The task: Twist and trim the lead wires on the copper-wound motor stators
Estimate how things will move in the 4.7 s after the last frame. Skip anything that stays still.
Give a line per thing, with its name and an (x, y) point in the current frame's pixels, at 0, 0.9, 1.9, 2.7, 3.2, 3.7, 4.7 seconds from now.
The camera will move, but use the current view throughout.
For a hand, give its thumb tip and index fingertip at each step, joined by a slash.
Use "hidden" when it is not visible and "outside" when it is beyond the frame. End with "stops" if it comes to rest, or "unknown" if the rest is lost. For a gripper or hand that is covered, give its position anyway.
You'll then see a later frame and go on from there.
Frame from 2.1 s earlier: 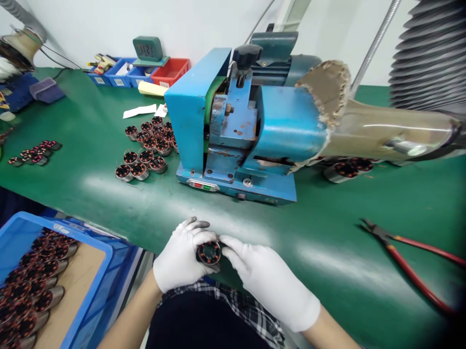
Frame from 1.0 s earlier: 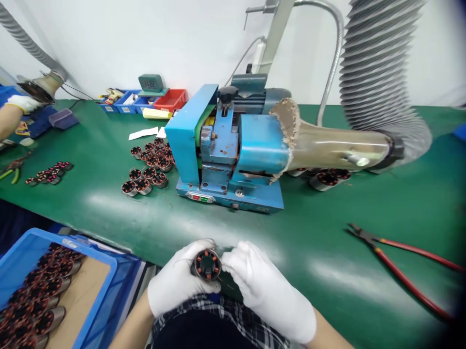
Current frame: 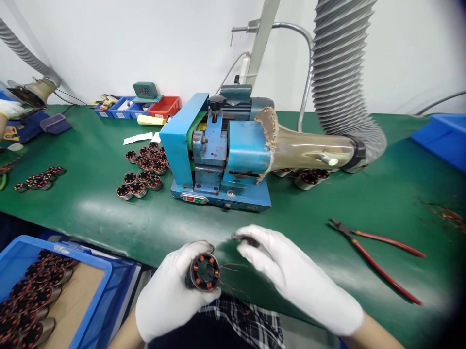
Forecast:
copper-wound motor stator: (204, 272) (204, 272) (209, 263) (203, 259) (197, 251) (188, 244) (205, 243)
left hand: (207, 284)/(211, 252) (217, 304)/(216, 258) (212, 286)/(212, 247) (200, 272)/(201, 251) (204, 265)/(205, 244) (241, 296)/(246, 253) (211, 253)/(212, 244)
right hand: (239, 255)/(233, 257) (242, 279)/(227, 276) (227, 262)/(233, 278) (220, 261)/(222, 276) (235, 252)/(234, 262) (210, 259)/(201, 238) unknown

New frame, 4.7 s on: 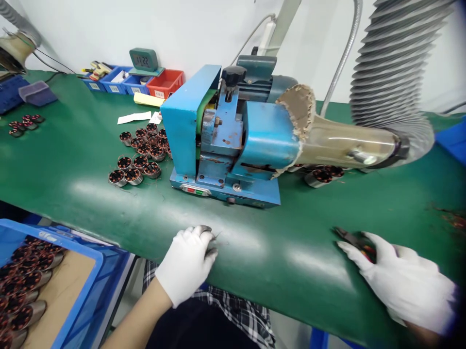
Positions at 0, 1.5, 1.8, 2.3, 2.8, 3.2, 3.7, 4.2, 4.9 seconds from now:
copper-wound motor stator: (209, 246) (230, 270) (228, 271) (229, 270) (207, 250) (207, 250) (234, 265) (221, 260) (205, 254)
red-handled cutting pliers: hidden (251, 301) (248, 300) (249, 299) (305, 266) (302, 280) (254, 298) (249, 297) (363, 261)
left hand: (211, 250)/(212, 240) (229, 275)/(228, 275) (228, 274)/(230, 274) (229, 273)/(229, 274) (194, 265)/(188, 224) (225, 290)/(244, 275) (225, 264)/(227, 268) (225, 263)/(226, 267) (189, 260)/(201, 239)

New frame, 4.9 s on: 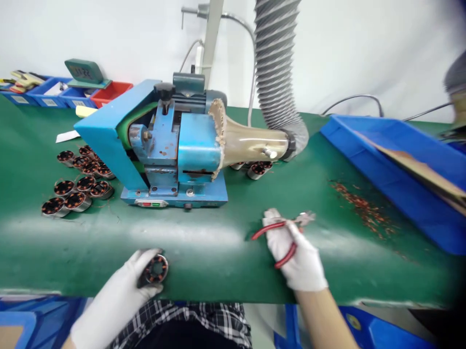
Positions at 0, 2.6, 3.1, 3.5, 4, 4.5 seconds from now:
copper-wound motor stator: (155, 269) (279, 171) stops
red-handled cutting pliers: (285, 233) (305, 218) stops
copper-wound motor stator: (77, 202) (161, 247) (169, 249) (173, 257) (171, 261) (168, 257)
left hand: (150, 279)/(161, 252) (160, 258)/(158, 252) (169, 252)/(177, 255) (152, 265)/(147, 227) (178, 276)/(161, 224) (176, 268)/(152, 226)
right hand: (283, 219)/(270, 217) (204, 270)/(207, 287) (162, 269)/(174, 224) (189, 265)/(184, 226) (209, 238)/(194, 243) (215, 248)/(213, 256)

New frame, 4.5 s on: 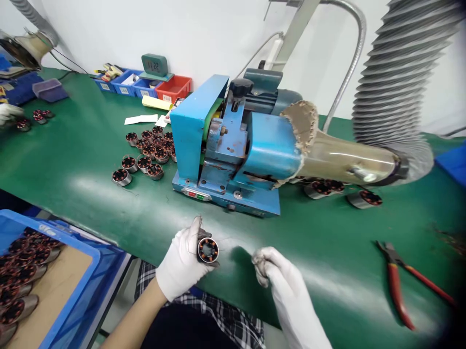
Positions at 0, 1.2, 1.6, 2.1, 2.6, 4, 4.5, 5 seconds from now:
copper-wound motor stator: (208, 250) (207, 250) (209, 251) (212, 252) (215, 252) (211, 262) (215, 276) (221, 280)
left hand: (210, 263)/(198, 217) (209, 263)/(199, 216) (239, 317)/(214, 249) (251, 316)/(229, 216) (219, 256)/(229, 243) (215, 273)/(219, 259) (210, 286)/(223, 269) (211, 277)/(224, 263)
right hand: (261, 261)/(257, 268) (238, 255)/(235, 263) (248, 271)/(251, 289) (238, 265)/(235, 266) (224, 255)/(222, 266) (230, 259)/(236, 275) (233, 265)/(242, 287) (240, 265)/(242, 281)

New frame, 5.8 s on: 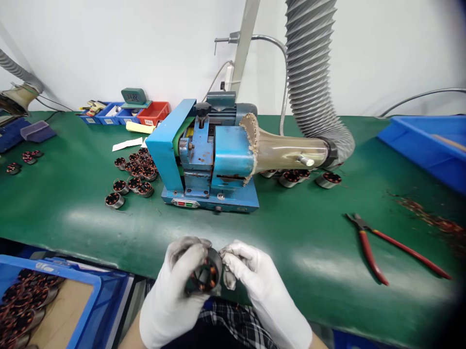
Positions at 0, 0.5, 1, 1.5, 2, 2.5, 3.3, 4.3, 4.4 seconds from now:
copper-wound motor stator: (206, 271) (203, 261) (189, 250) (202, 253) (203, 258) (199, 257) (204, 260) (200, 263) (205, 281)
left hand: (198, 273)/(208, 256) (195, 260)/(208, 249) (196, 258)/(191, 238) (200, 267)/(194, 231) (211, 276)/(202, 235) (208, 271)/(204, 250) (208, 277)/(201, 252) (205, 283)/(212, 275) (204, 280)/(209, 254)
right hand: (221, 254)/(228, 274) (210, 249)/(213, 264) (251, 233)/(242, 236) (204, 260)/(203, 247) (224, 252)/(225, 233) (209, 229)/(213, 242) (221, 230)/(219, 233) (222, 264)/(233, 280) (224, 266)/(234, 282)

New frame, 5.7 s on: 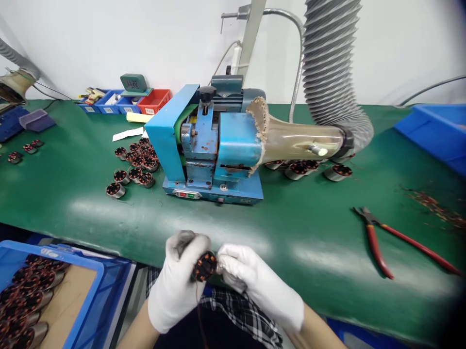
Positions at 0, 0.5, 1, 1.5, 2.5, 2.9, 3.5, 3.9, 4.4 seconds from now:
copper-wound motor stator: (205, 266) (202, 253) (201, 250) (201, 250) (204, 260) (206, 268) (209, 258) (207, 265) (206, 252)
left hand: (197, 260)/(204, 242) (206, 263)/(207, 240) (206, 261)/(207, 238) (208, 264)/(207, 240) (216, 294)/(212, 246) (215, 296)/(213, 247) (203, 272)/(213, 265) (205, 281)/(218, 268) (201, 269)/(204, 254)
right hand: (219, 255)/(226, 271) (233, 254)/(239, 265) (220, 229)/(225, 241) (218, 255)/(218, 263) (228, 263)/(214, 249) (229, 264)/(235, 281) (230, 252)/(237, 271) (229, 257)/(239, 276) (223, 252)/(230, 270)

